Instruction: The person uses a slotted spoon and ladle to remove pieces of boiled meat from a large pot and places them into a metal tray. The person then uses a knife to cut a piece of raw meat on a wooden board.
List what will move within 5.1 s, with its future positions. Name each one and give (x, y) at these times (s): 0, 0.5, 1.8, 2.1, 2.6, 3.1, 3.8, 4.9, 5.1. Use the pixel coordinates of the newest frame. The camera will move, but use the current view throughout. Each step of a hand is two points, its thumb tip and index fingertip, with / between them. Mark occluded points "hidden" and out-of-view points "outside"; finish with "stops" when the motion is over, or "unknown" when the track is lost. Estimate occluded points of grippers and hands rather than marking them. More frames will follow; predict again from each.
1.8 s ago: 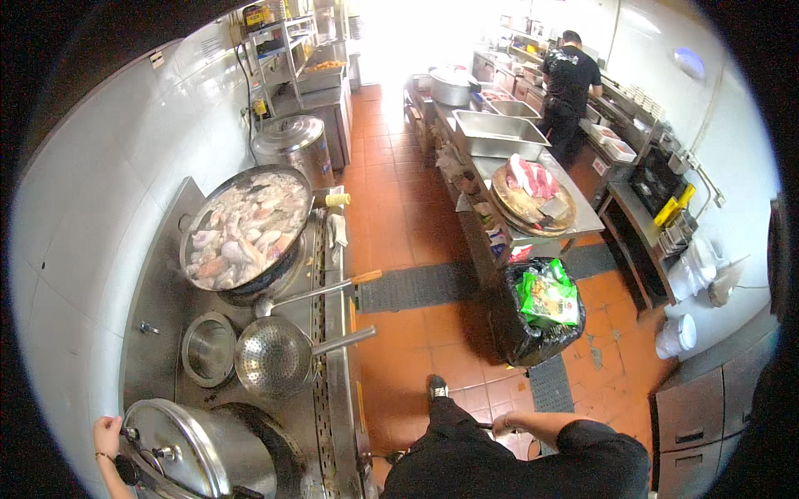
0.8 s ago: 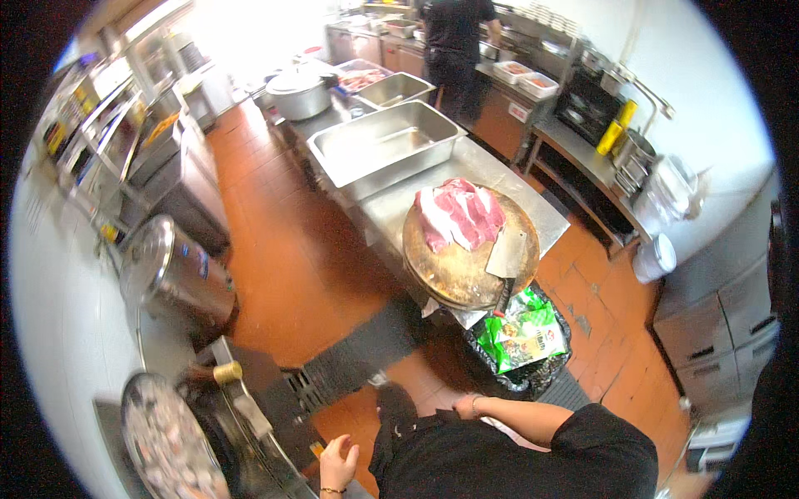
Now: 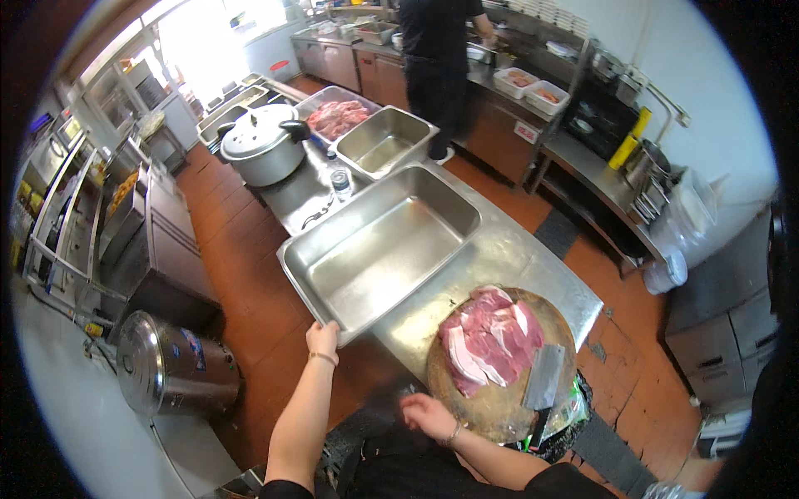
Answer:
large rectangular steel tray: (378, 249) (271, 363) outside outside outside (362, 311) hidden hidden hidden
large perforated steel skimmer: outside outside outside hidden (179, 346) (390, 220) outside hidden outside
left hand: (336, 326)/(335, 324) (295, 468)/(294, 469) outside outside outside (338, 362)/(340, 360) outside outside outside
right hand: (406, 412)/(401, 406) (359, 358)/(350, 360) outside outside (361, 480)/(348, 453) (457, 384)/(458, 357) outside outside outside

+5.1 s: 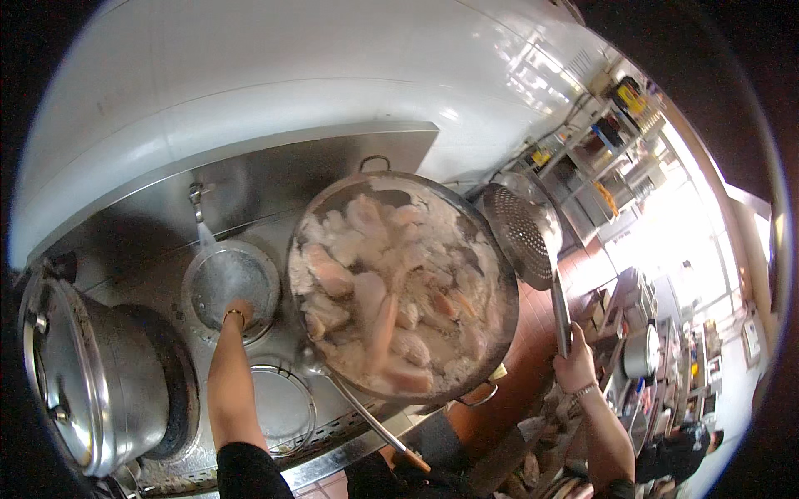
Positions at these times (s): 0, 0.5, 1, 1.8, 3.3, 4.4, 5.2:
large perforated steel skimmer: (519, 237) (492, 264) (481, 256) (465, 306) (481, 299) (439, 264) (395, 258)
bunch of boiled pork pieces: hidden hidden hidden hidden (462, 294) (423, 255) (389, 243)
left hand: (247, 312)/(244, 312) (249, 403)/(249, 399) (259, 446)/(251, 441) (317, 464)/(312, 458) (558, 345)/(556, 342) (518, 349)/(522, 345) outside
right hand: (564, 357)/(576, 323) (528, 354)/(532, 337) (551, 328)/(552, 318) (528, 363)/(535, 360) (571, 362)/(567, 361) (529, 367)/(527, 366) (424, 388)/(425, 392)

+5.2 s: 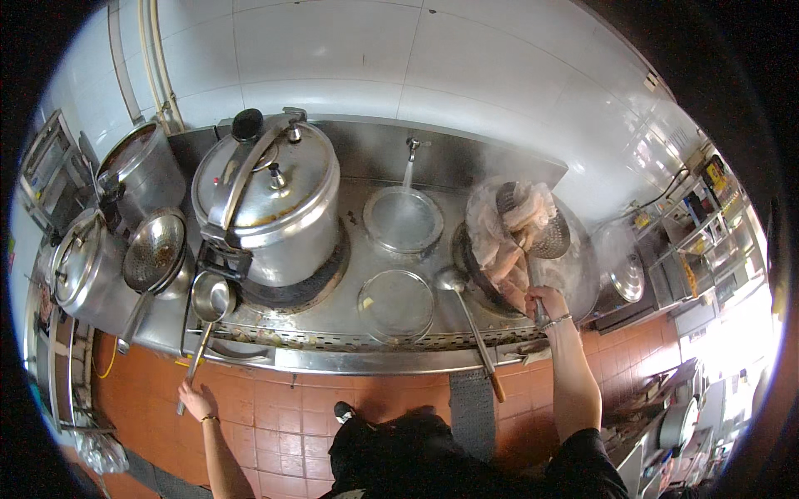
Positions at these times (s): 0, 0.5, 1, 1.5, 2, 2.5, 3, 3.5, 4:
large perforated steel skimmer: (532, 222) (469, 253) (394, 302) stops
deep long-handled steel ladle: (212, 297) (210, 296) (266, 338) (441, 257) (449, 263) (430, 259) (421, 264) (430, 206) (402, 206)
bunch of boiled pork pieces: (529, 215) (469, 245) (391, 294) (384, 292) (384, 292) (384, 292) (384, 292) (384, 292) (391, 295)
left hand: (204, 385)/(191, 380) (200, 395)/(193, 394) (208, 428)/(204, 422) (382, 372)/(375, 368) (438, 380)/(432, 375) (435, 377)/(428, 372) (418, 375)/(411, 370) (402, 363)/(397, 354) (390, 388)/(383, 386)
right hand: (535, 291)/(535, 295) (474, 363)/(477, 357) (380, 387)/(384, 384) (429, 430)/(405, 401) (580, 451)/(579, 434) (617, 448)/(619, 433) (612, 436)/(614, 424) (417, 372)/(417, 355) (427, 280)/(432, 271)

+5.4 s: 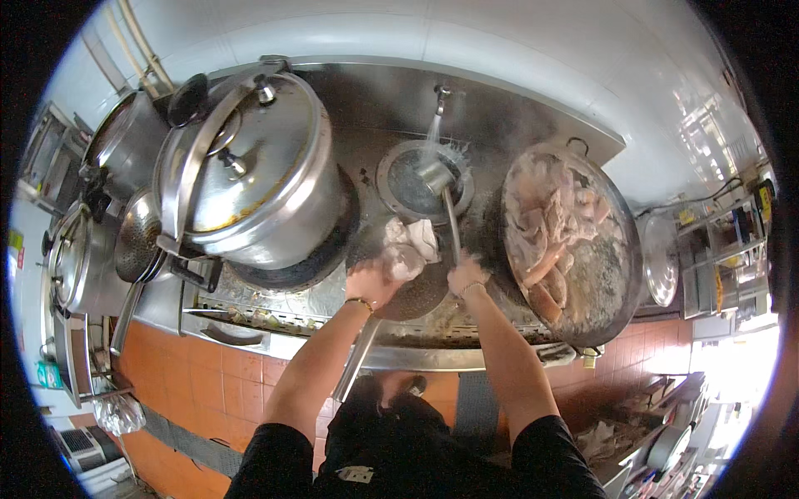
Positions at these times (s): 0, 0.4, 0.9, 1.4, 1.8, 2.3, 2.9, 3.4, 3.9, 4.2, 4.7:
deep long-handled steel ladle: (436, 176) (439, 189) (455, 247) (475, 243) (458, 223) (434, 184) (442, 214) (466, 223) (482, 210) (472, 212) (583, 217)
bunch of boiled pork pieces: (407, 249) (411, 251) (390, 252) (394, 247) (407, 258) (404, 263) (408, 266) (395, 261) (399, 266) (398, 269) (394, 259)
left hand: (399, 280)/(380, 260) (410, 277)/(394, 253) (407, 274)/(407, 253) (438, 271)/(430, 250) (401, 286)/(374, 253) (384, 285)/(382, 260) (424, 249)/(410, 232) (435, 244)/(411, 225) (411, 247)/(392, 221) (401, 262)/(397, 233) (334, 308)/(318, 281)
right hand: (455, 274)/(461, 261) (500, 317)/(490, 308) (516, 400)/(506, 379) (527, 413)/(529, 380) (488, 394)/(502, 365) (444, 257)/(447, 252) (506, 357)/(500, 337) (480, 393)/(496, 364) (478, 396)/(498, 367) (470, 399)/(489, 368) (534, 417)/(556, 389)

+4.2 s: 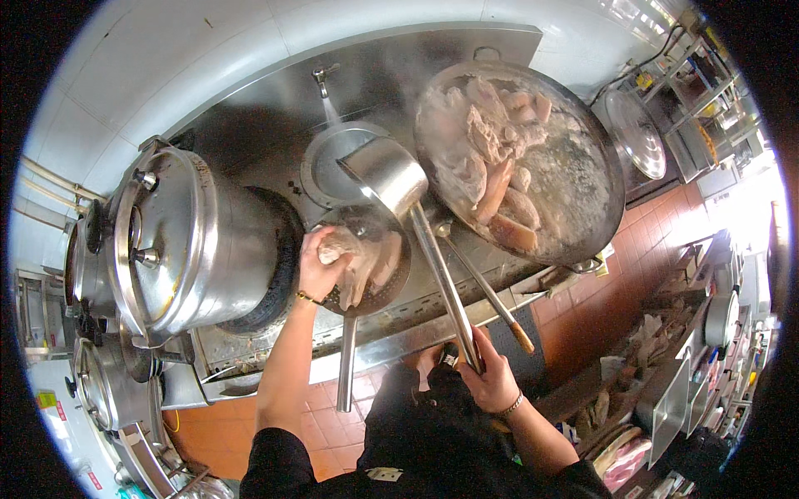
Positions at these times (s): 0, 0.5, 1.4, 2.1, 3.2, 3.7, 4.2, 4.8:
large perforated steel skimmer: (358, 262) (358, 262) (412, 244) (692, 347) (702, 240) (453, 58) (454, 89) (467, 93)
deep long-handled steel ladle: (383, 177) (498, 124) (617, 174) (715, 366) (738, 294) (572, 90) (561, 75) (583, 97)
bunch of boiled pork pieces: (358, 259) (352, 252) (379, 219) (694, 343) hidden hidden hidden hidden
left hand: (348, 256)/(331, 230) (316, 323)/(292, 305) (352, 392)/(346, 362) (666, 383)/(667, 368) (670, 317)/(665, 301) (412, 155)/(390, 115) (412, 179)/(391, 133) (436, 209)/(410, 166)
right hand: (465, 367)/(474, 328) (542, 366)/(557, 326) (581, 354)/(591, 328) (657, 441)/(662, 429) (694, 387)/(694, 376) (621, 219)/(625, 188) (618, 189)/(619, 160) (621, 183)/(619, 162)

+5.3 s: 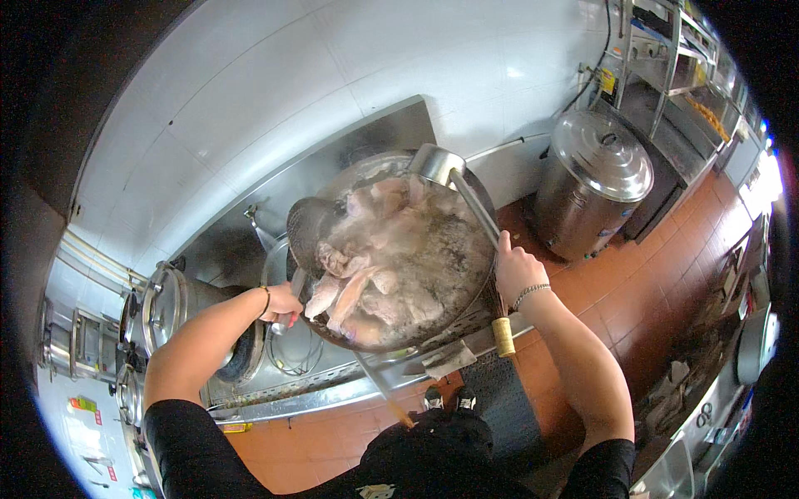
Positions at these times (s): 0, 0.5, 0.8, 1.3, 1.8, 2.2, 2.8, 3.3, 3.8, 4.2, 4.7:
large perforated steel skimmer: (320, 235) (339, 274) (358, 295) (344, 279) (325, 256) (354, 294) (340, 290) (361, 306) (355, 305) (335, 314) (273, 328)
deep long-handled steel ladle: (436, 166) (438, 178) (450, 213) (429, 258) (424, 278) (423, 284) (399, 253) (385, 252) (324, 245) (416, 207) (377, 231)
heap of boiled pork pieces: hidden hidden hidden hidden hidden hidden hidden (367, 306) (353, 309) (336, 311) (273, 317)
left hand: (300, 312)/(293, 300) (280, 344)/(277, 322) (269, 348)/(279, 329) (298, 339)/(303, 327) (251, 318)/(263, 295) (282, 346)/(291, 333) (349, 357)/(344, 358) (324, 368)/(315, 368) (331, 385)/(328, 382) (316, 408)/(317, 399) (256, 426)/(265, 407)
right hand: (507, 267)/(510, 234) (534, 331)/(540, 289) (526, 381)/(541, 339) (479, 442)/(501, 406) (481, 453)/(501, 418) (481, 449)/(497, 415) (459, 389)/(474, 355) (448, 403)/(467, 365) (432, 397)/(440, 356) (465, 414)/(489, 379) (395, 421)/(417, 393)

